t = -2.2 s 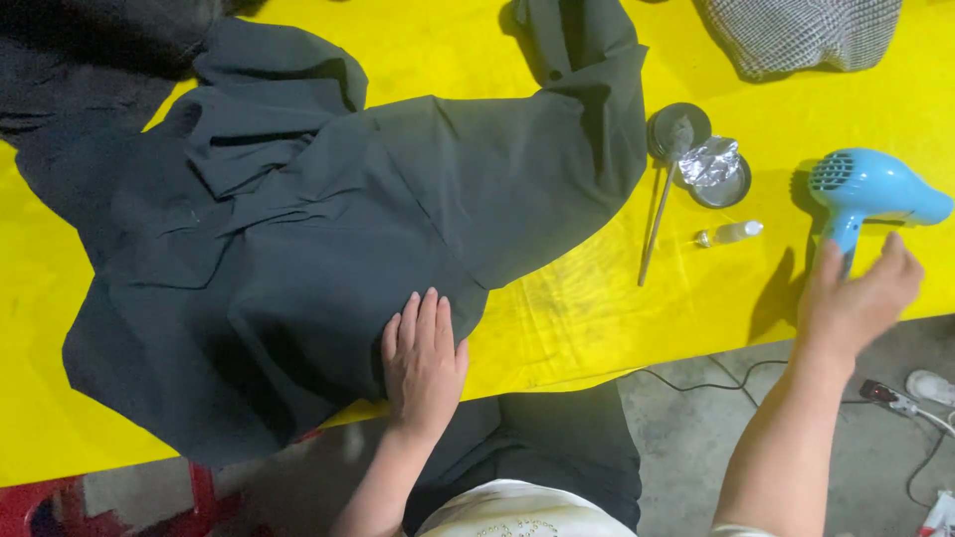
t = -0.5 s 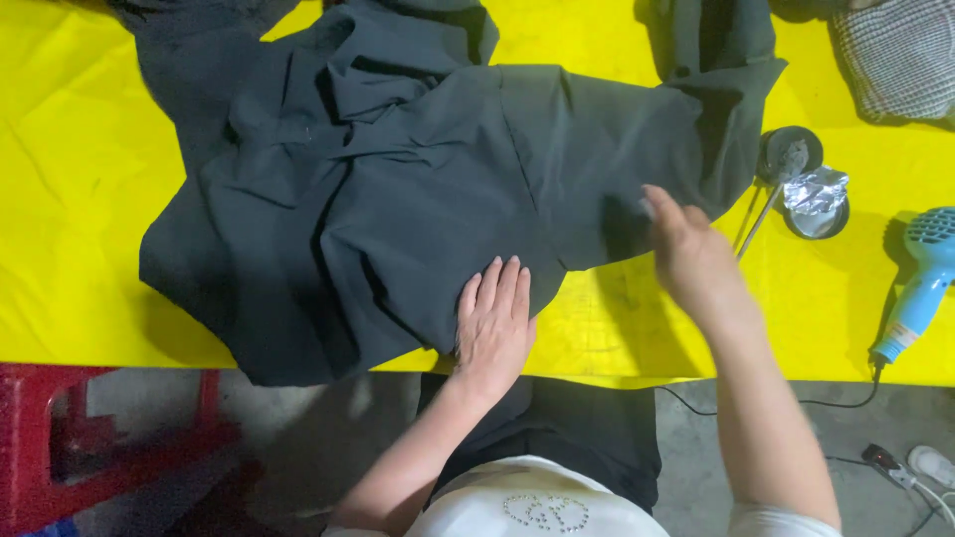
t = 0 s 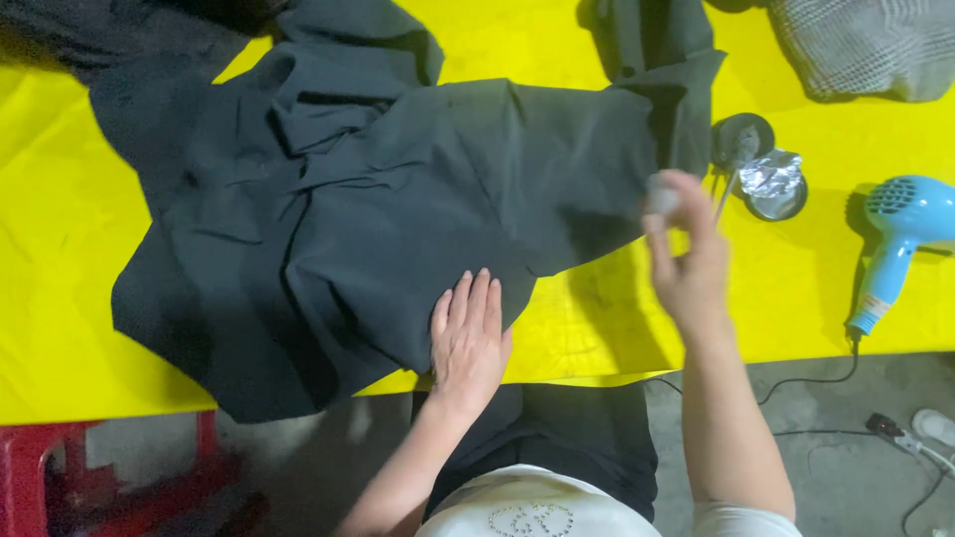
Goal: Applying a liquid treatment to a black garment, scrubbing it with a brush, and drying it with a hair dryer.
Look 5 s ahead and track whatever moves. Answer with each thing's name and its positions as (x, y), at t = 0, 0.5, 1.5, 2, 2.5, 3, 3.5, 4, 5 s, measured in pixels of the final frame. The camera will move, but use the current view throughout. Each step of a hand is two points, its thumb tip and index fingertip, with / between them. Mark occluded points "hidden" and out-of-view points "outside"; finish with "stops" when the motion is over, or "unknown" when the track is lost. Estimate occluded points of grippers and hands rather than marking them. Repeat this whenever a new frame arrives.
blue hair dryer: (907, 227) (907, 227) (755, 239) (628, 248) (673, 256) (937, 230) (871, 214) (858, 229) (858, 229)
small clear spray bottle: (661, 200) (776, 222) stops
left hand: (510, 332)/(501, 287) (515, 332)/(500, 283) (511, 327)/(499, 284) (515, 328)/(499, 285) (514, 330)/(497, 285) (512, 328)/(498, 285) (500, 328)/(493, 291) (479, 347)/(473, 295) (441, 240)/(462, 203)
right hand: (655, 220)/(675, 177) (755, 219)/(806, 202) unknown

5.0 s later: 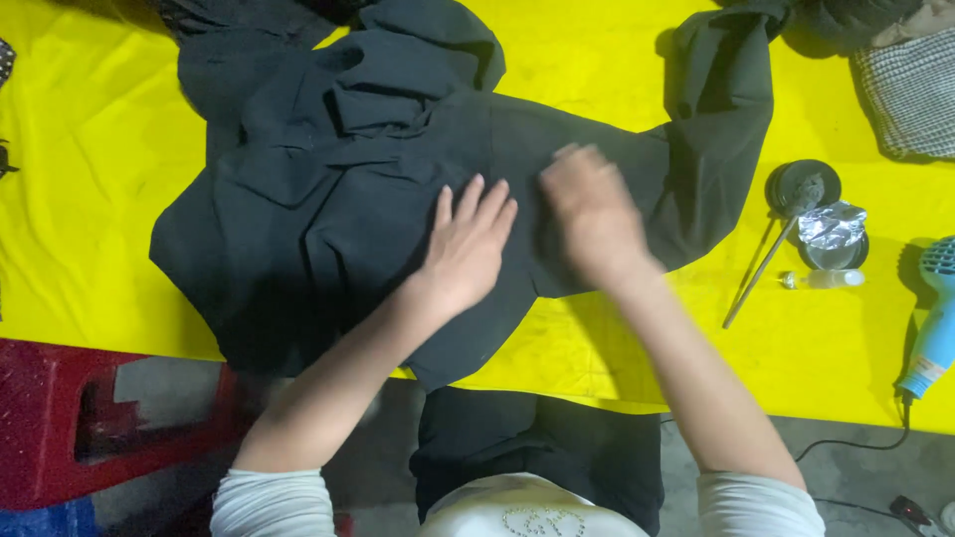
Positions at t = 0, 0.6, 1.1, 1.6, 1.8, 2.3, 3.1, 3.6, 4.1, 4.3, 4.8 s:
stick brush with gray padded tip: (776, 248) (776, 248) (813, 230) (817, 209) (805, 209) (568, 226) (602, 216) (534, 234) (610, 196) (544, 211) (535, 225)
left hand: (489, 238)/(514, 206) (522, 303)/(539, 261) (489, 325)/(511, 289) (481, 334)/(501, 297) (479, 329)/(498, 294) (529, 336)/(528, 292) (528, 340)/(526, 291) stops
right hand: (568, 205)/(549, 176) (760, 301)/(771, 304) (748, 288)/(773, 273) (773, 262)/(791, 243) (776, 261)/(789, 243) (617, 305)/(614, 282) (643, 310)/(631, 263) (582, 318)/(559, 277) (637, 282)/(629, 231) (581, 296)/(562, 246) (581, 311)/(562, 270)

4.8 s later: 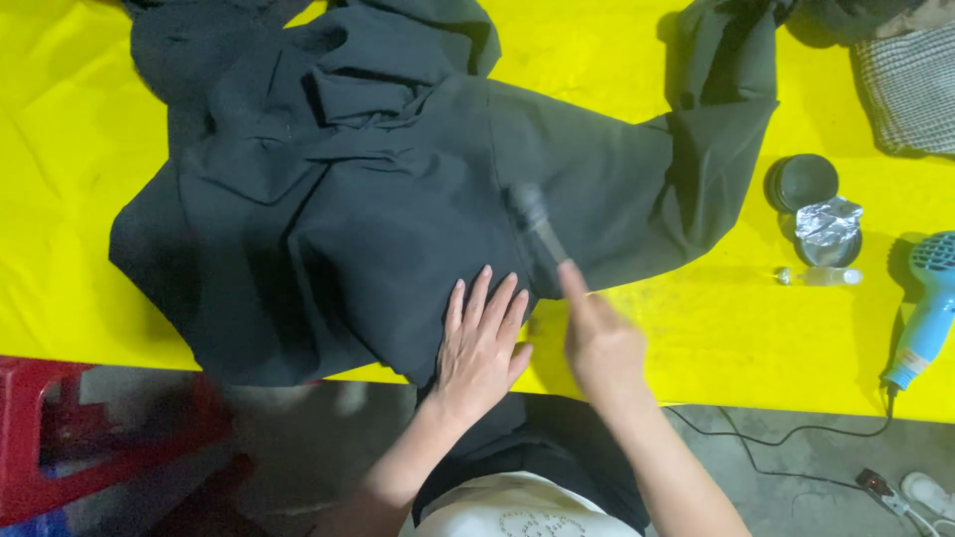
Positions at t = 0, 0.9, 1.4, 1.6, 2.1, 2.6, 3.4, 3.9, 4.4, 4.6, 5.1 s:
stick brush with gray padded tip: (545, 236) (552, 238) (661, 233) (545, 254) (597, 244) (601, 246) (613, 239) (549, 195) (523, 225) (534, 291) (573, 226)
left hand: (531, 347)/(529, 298) (534, 349)/(533, 306) (534, 348)/(535, 307) (545, 342)/(548, 299) (538, 343)/(539, 300) (538, 353)/(539, 309) (514, 340)/(511, 301) stops
right hand: (579, 311)/(560, 271) (581, 308)/(565, 269) (672, 310)/(666, 267) (588, 326)/(565, 287) (623, 321)/(605, 284) (626, 321)/(617, 284) (649, 305)/(630, 263) (610, 251)/(574, 226) (593, 272)/(552, 249) (605, 339)/(566, 319) (621, 285)/(595, 254)

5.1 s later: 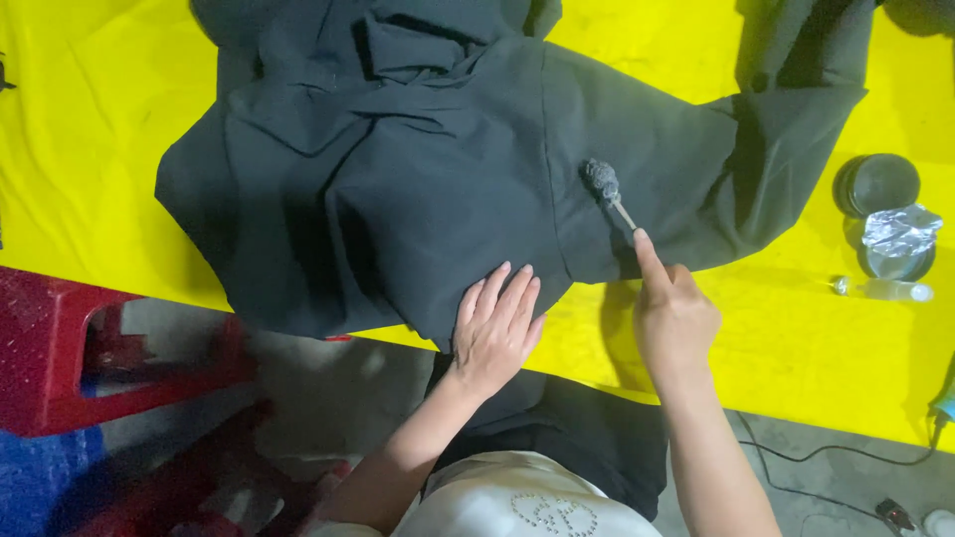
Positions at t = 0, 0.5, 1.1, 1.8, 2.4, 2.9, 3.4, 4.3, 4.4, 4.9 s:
stick brush with gray padded tip: (616, 206) (592, 269) (582, 254) (601, 282) (677, 238) (567, 261) (585, 270) (802, 257) (789, 252) (771, 264)
left hand: (547, 315)/(544, 284) (548, 316)/(545, 285) (547, 316)/(544, 287) (548, 315)/(546, 285) (549, 315)/(546, 284) (550, 313)/(547, 283) (552, 318)/(554, 295) (611, 350)/(613, 330) stops
right hand: (660, 273)/(636, 237) (641, 332)/(609, 301) (634, 312)/(604, 285) (651, 347)/(622, 317) (696, 310)/(682, 268) (621, 330)/(593, 298) (630, 343)/(605, 308) (751, 326)/(790, 296) (743, 320)/(779, 292) (845, 322)/(893, 327)

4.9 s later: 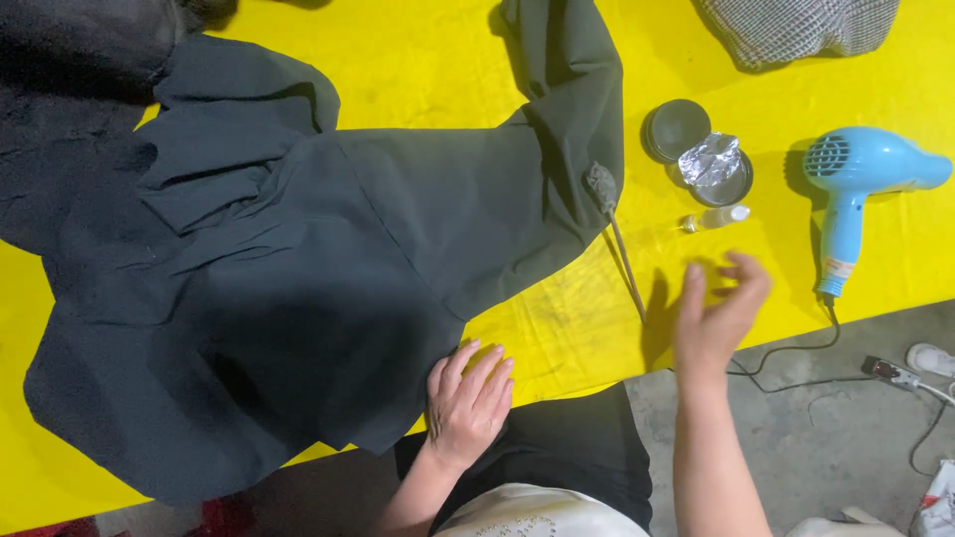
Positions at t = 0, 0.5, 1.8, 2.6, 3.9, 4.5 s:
small clear spray bottle: (718, 218) (722, 243) (446, 305) (446, 262) (443, 234) (415, 308)
left hand: (518, 376)/(507, 360) (516, 376)/(505, 361) (502, 392)/(503, 376) (500, 389)/(503, 374) (507, 384)/(506, 370) (502, 390)/(502, 378)
right hand: (695, 263)/(729, 254) (701, 237)/(709, 221) (452, 316)/(413, 295) (451, 264)/(411, 244) (472, 250)/(435, 237) (438, 316)/(406, 306)

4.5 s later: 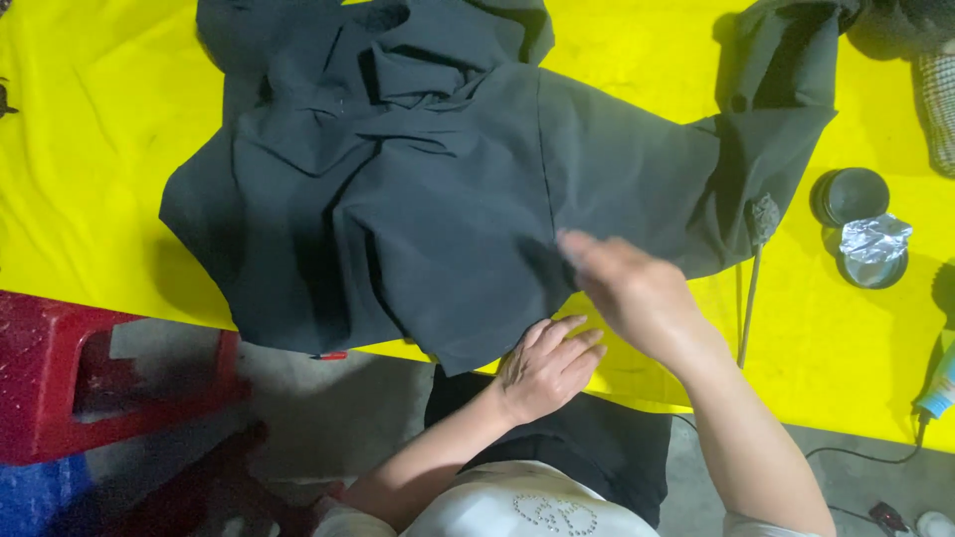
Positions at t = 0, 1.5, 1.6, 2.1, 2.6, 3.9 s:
small clear spray bottle: (571, 254) (895, 323) stops
stick brush with gray padded tip: (754, 276) (754, 276) (754, 276) (855, 268) (852, 228) (834, 261)
right hand: (585, 270)/(565, 248) (894, 344)/outside (792, 331)/(822, 329) (794, 322)/(795, 315) (815, 265)/(813, 247) (797, 287)/(831, 263)

